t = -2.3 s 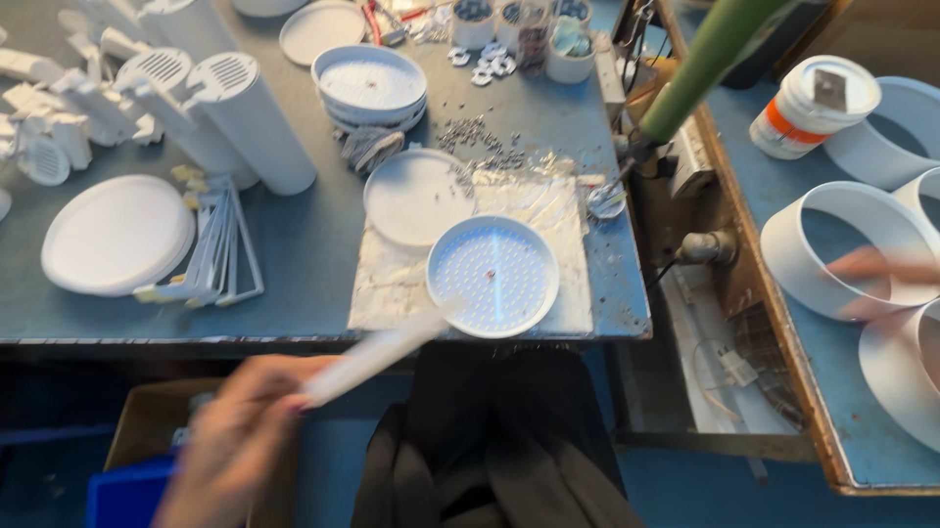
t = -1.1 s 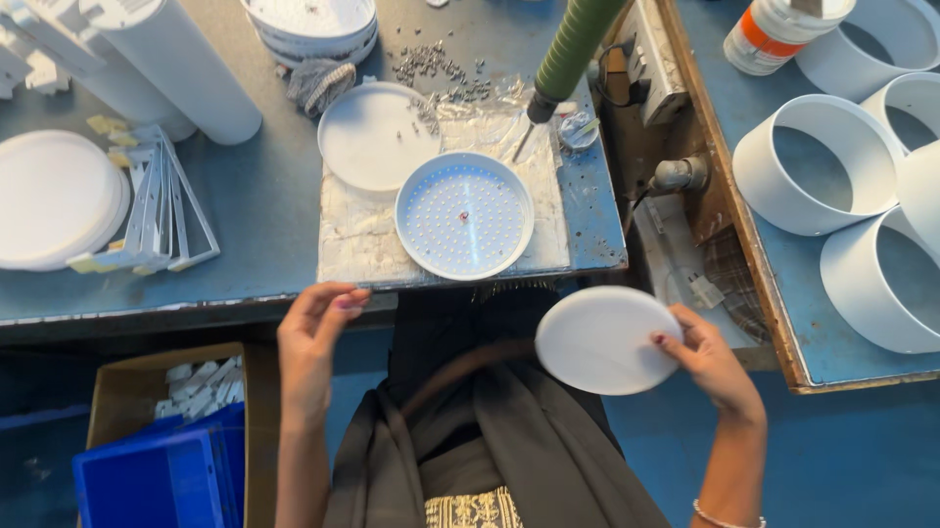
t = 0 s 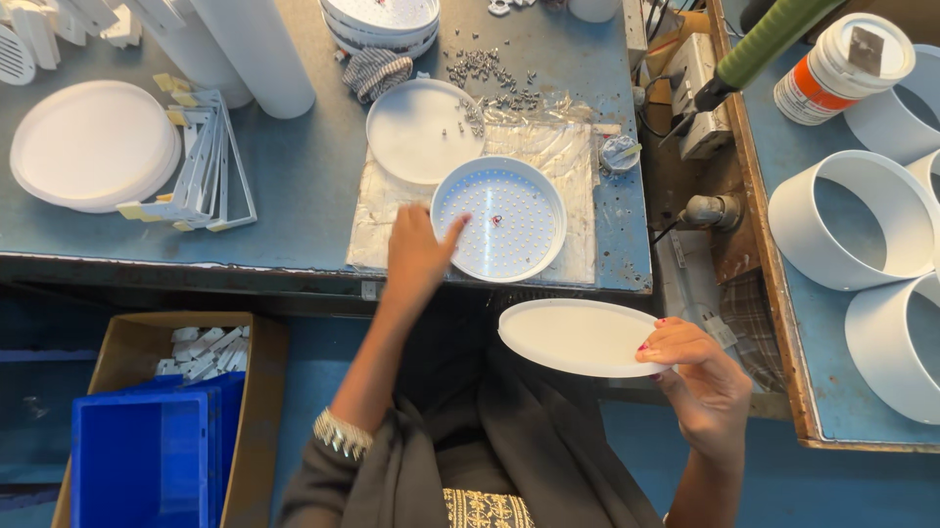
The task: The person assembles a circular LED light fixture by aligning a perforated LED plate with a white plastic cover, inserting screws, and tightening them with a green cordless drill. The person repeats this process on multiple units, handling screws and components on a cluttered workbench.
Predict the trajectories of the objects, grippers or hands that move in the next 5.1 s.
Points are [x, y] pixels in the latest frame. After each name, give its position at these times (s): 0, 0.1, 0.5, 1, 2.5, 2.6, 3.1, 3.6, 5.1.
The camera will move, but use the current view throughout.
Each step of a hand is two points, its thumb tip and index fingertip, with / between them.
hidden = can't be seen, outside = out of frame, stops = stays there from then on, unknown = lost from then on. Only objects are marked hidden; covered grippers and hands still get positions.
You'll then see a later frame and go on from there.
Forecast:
white round plastic cover: [585, 339] [581, 343] [563, 352] [568, 326] [556, 252] [555, 250] [559, 268] [550, 295] [435, 239]
round LED plate in white housing: [498, 219] [498, 219] [497, 220] [524, 211] [544, 231] [543, 230] [552, 251] [548, 269] [423, 227]
left hand: [470, 218]/[431, 217] [466, 197]/[436, 197] [499, 170]/[485, 157] [512, 189]/[513, 151] [541, 266]/[559, 211] [538, 262]/[556, 210] [547, 286]/[564, 237] [548, 303]/[552, 253] [427, 252]/[409, 221]
right hand: [651, 367]/[654, 358] [649, 369]/[651, 358] [618, 377]/[623, 365] [639, 352]/[641, 345] [567, 262]/[577, 241] [563, 259]/[575, 242] [566, 266]/[589, 264] [567, 285]/[596, 275] [452, 92]/[447, 87]

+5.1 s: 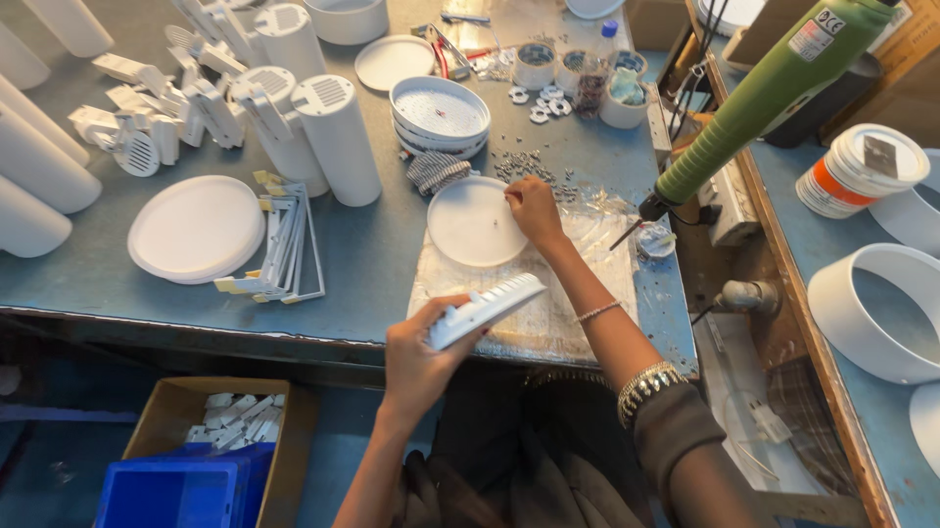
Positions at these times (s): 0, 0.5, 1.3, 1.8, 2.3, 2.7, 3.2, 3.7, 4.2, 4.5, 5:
white round plastic cover: [492, 318] [522, 333] [571, 364] [571, 355] [587, 347] [587, 347] [584, 349] [582, 353] [584, 354] [582, 353] [587, 392]
round LED plate in white housing: [488, 308] [517, 321] [566, 347] [567, 340] [580, 334] [579, 334] [579, 335] [579, 336] [580, 339] [578, 338] [574, 361]
green electric screwdriver: [756, 100] [756, 100] [756, 100] [756, 100] [756, 100] [784, 130] [856, 360] [833, 337] [815, 328] [826, 330] [805, 283]
small metal screw: hidden [503, 192] [595, 350] [593, 340] [592, 340] [591, 341] [590, 343] [596, 348] [597, 346] [598, 346] hidden
left hand: [484, 330]/[468, 301] [519, 343]/[506, 308] [589, 364]/[579, 326] [593, 354]/[583, 320] [591, 354]/[583, 321] [589, 354]/[578, 319] [587, 355]/[580, 320] [592, 357]/[582, 322] [595, 357]/[584, 323] [593, 356]/[584, 322] [581, 395]/[579, 363]
right hand: [502, 187]/[498, 183] [493, 184]/[496, 183] [606, 351]/[598, 352] [601, 346]/[602, 346] [791, 125]/[869, 80] [845, 100]/[818, 80] outside outside/[939, 335] outside/[910, 330] outside/[931, 359] outside/[882, 281]

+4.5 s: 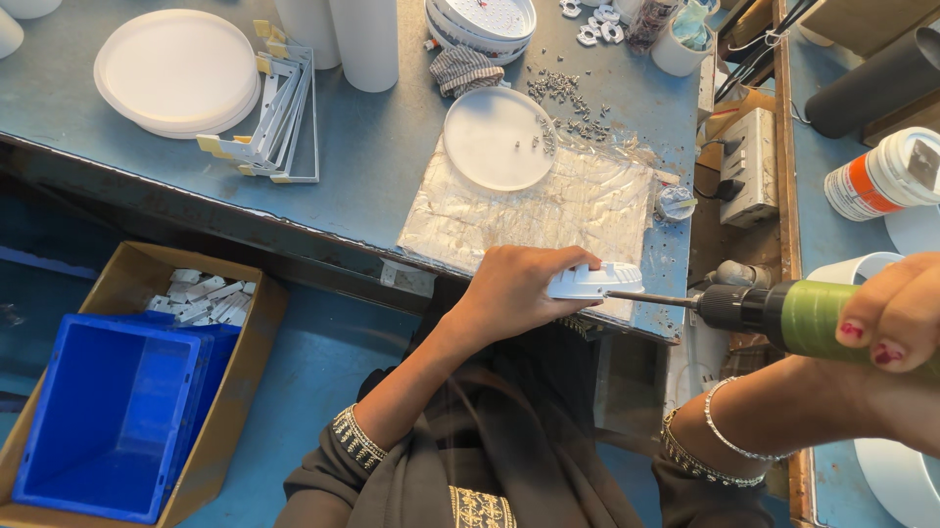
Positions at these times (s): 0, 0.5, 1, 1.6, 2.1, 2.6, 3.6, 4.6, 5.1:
white round plastic cover: [585, 296] [582, 334] [579, 337] [574, 331] [575, 336] [578, 342] [579, 341] [582, 336] [581, 330]
round LED plate in white housing: [585, 280] [576, 302] [576, 306] [571, 301] [571, 304] [572, 305] [576, 302] stops
green electric screwdriver: [844, 320] [849, 268] [842, 261] [832, 264] [832, 276] [830, 277] [876, 263] [830, 278] [842, 289]
left hand: [596, 301]/[595, 265] [575, 336]/[582, 305] [573, 335]/[577, 310] [568, 331]/[573, 305] [570, 336]/[578, 308] [572, 340]/[581, 313] [568, 337]/[585, 310] [571, 334]/[583, 307] [572, 328]/[584, 298]
right hand: outside/[924, 367] outside/[911, 283] outside/[905, 269] outside/[902, 267] outside/[906, 283] outside/[897, 286] outside/[939, 200] outside/[898, 282] outside/[922, 308]

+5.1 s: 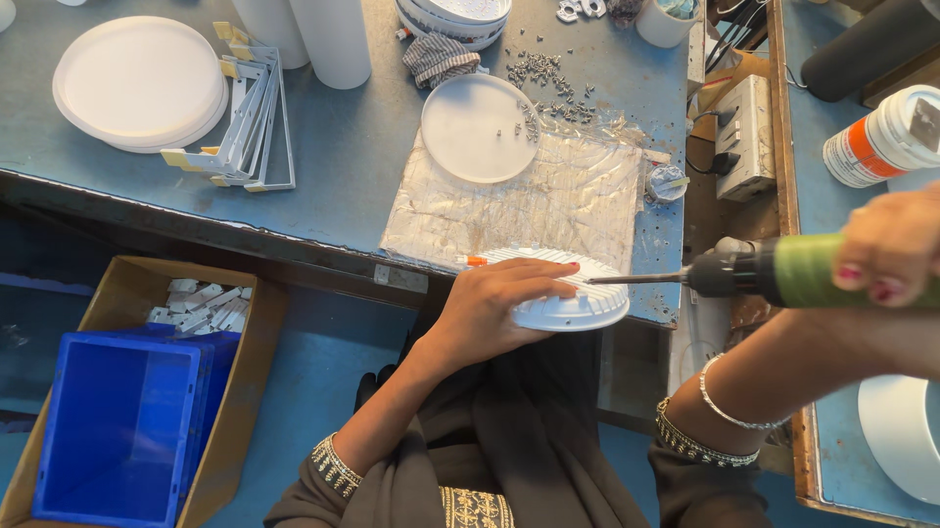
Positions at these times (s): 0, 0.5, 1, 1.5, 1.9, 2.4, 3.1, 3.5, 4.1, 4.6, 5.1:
white round plastic cover: [570, 326] [582, 299] [584, 295] [589, 291] [594, 281] [560, 275] [558, 244] [562, 273] [553, 301] [555, 302] [561, 316]
round LED plate in white housing: [561, 292] [579, 275] [580, 274] [587, 271] [592, 265] [555, 260] [559, 259] [561, 258] [555, 285] stops
green electric screwdriver: [837, 270] [859, 333] [854, 315] [849, 311] [858, 318] [891, 188] [894, 87] stops
left hand: [560, 324]/[570, 293] [583, 301]/[583, 263] [591, 297]/[588, 261] [598, 292]/[596, 258] [603, 287]/[600, 254] [551, 284]/[545, 248] [475, 234]/[494, 207] [502, 263]/[517, 221] [532, 301]/[558, 261] [551, 307]/[563, 259] [547, 316]/[561, 277]
right hand: outside/[923, 284] outside outside outside/[935, 327] outside/[932, 300] outside/[892, 150] [585, 296]/[601, 259] [608, 294]/[617, 261] [601, 301]/[582, 266] [591, 301]/[576, 262] [531, 124]/[528, 115]

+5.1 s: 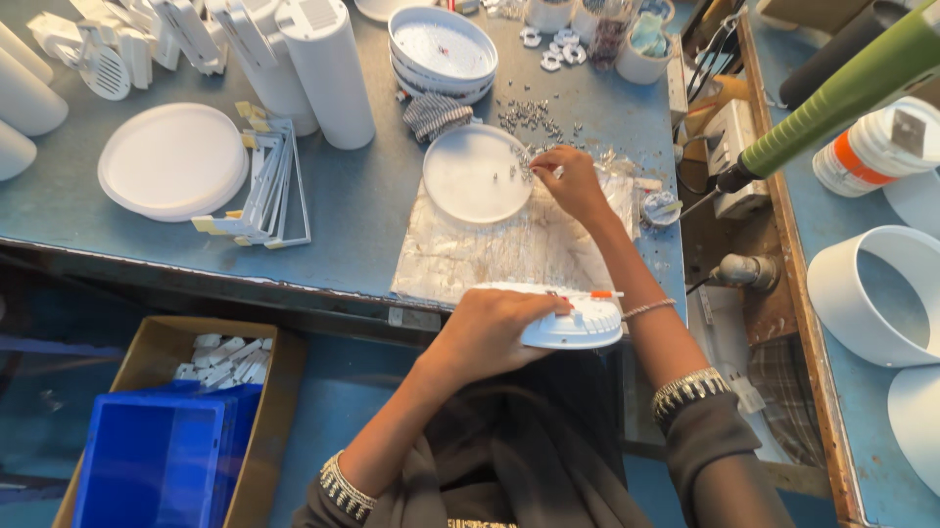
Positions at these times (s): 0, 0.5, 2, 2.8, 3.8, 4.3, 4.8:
white round plastic cover: [567, 345] [572, 342] [558, 320] [554, 321] [567, 304] stops
round LED plate in white housing: [561, 318] [563, 316] [559, 304] [555, 306] [563, 291] stops
green electric screwdriver: [830, 100] [830, 100] [830, 100] [830, 100] [894, 202] [852, 358] [825, 325]
small metal screw: hidden hidden [577, 312] [575, 314] [562, 303] stops
left hand: [553, 345]/[563, 306] [557, 344]/[568, 306] [574, 324]/[570, 288] [568, 325]/[570, 290] [564, 316]/[558, 285] stops
right hand: [525, 165]/[521, 158] [509, 161]/[501, 162] [584, 317]/[584, 317] [582, 317]/[589, 314] outside/[911, 168] outside/[932, 366] outside

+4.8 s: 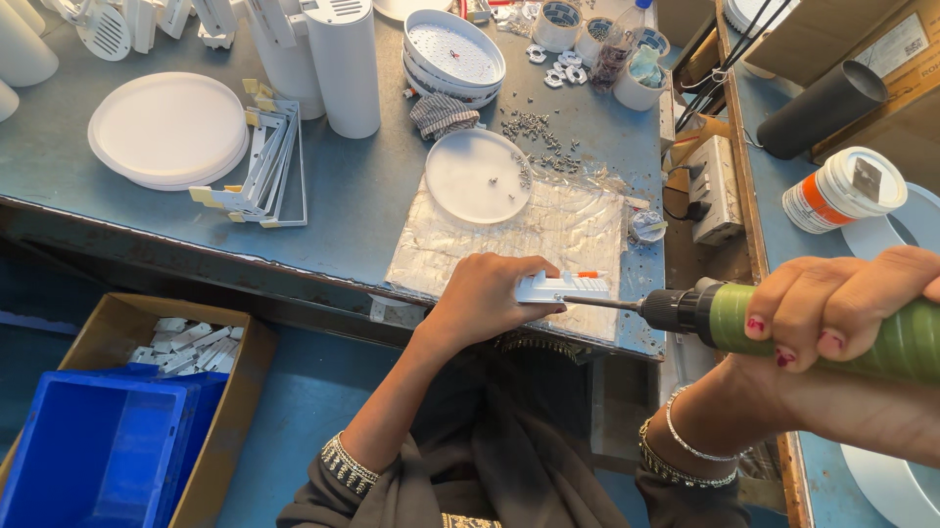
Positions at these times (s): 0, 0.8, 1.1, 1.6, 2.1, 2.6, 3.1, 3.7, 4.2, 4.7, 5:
white round plastic cover: [555, 301] [556, 300] [560, 305] [566, 306] [541, 389] [514, 289] [560, 276] [536, 323] [516, 321] [523, 297] [570, 168]
round LED plate in white housing: [557, 287] [557, 287] [562, 292] [563, 292] [527, 338] hidden hidden hidden hidden hidden hidden
green electric screwdriver: [808, 326] [796, 313] [782, 281] [802, 260] [800, 194] [761, 115] stops
left hand: [560, 312]/[553, 281] [564, 312]/[557, 280] [570, 316]/[564, 279] [568, 318]/[560, 284] [530, 376]/[549, 347] [468, 259]/[478, 253] [506, 310]/[514, 288] [469, 318]/[482, 305] [443, 295]/[468, 293] [425, 261]/[453, 254] [443, 222]/[446, 213]
right hand: outside/[911, 299] outside/[876, 290] outside/[834, 236] outside/[822, 218] [906, 217]/[789, 197] [640, 292]/[635, 268] [599, 329]/[588, 307] [602, 334]/[574, 328] [577, 346]/[566, 319] [579, 331]/[572, 302] [621, 191]/[607, 180]

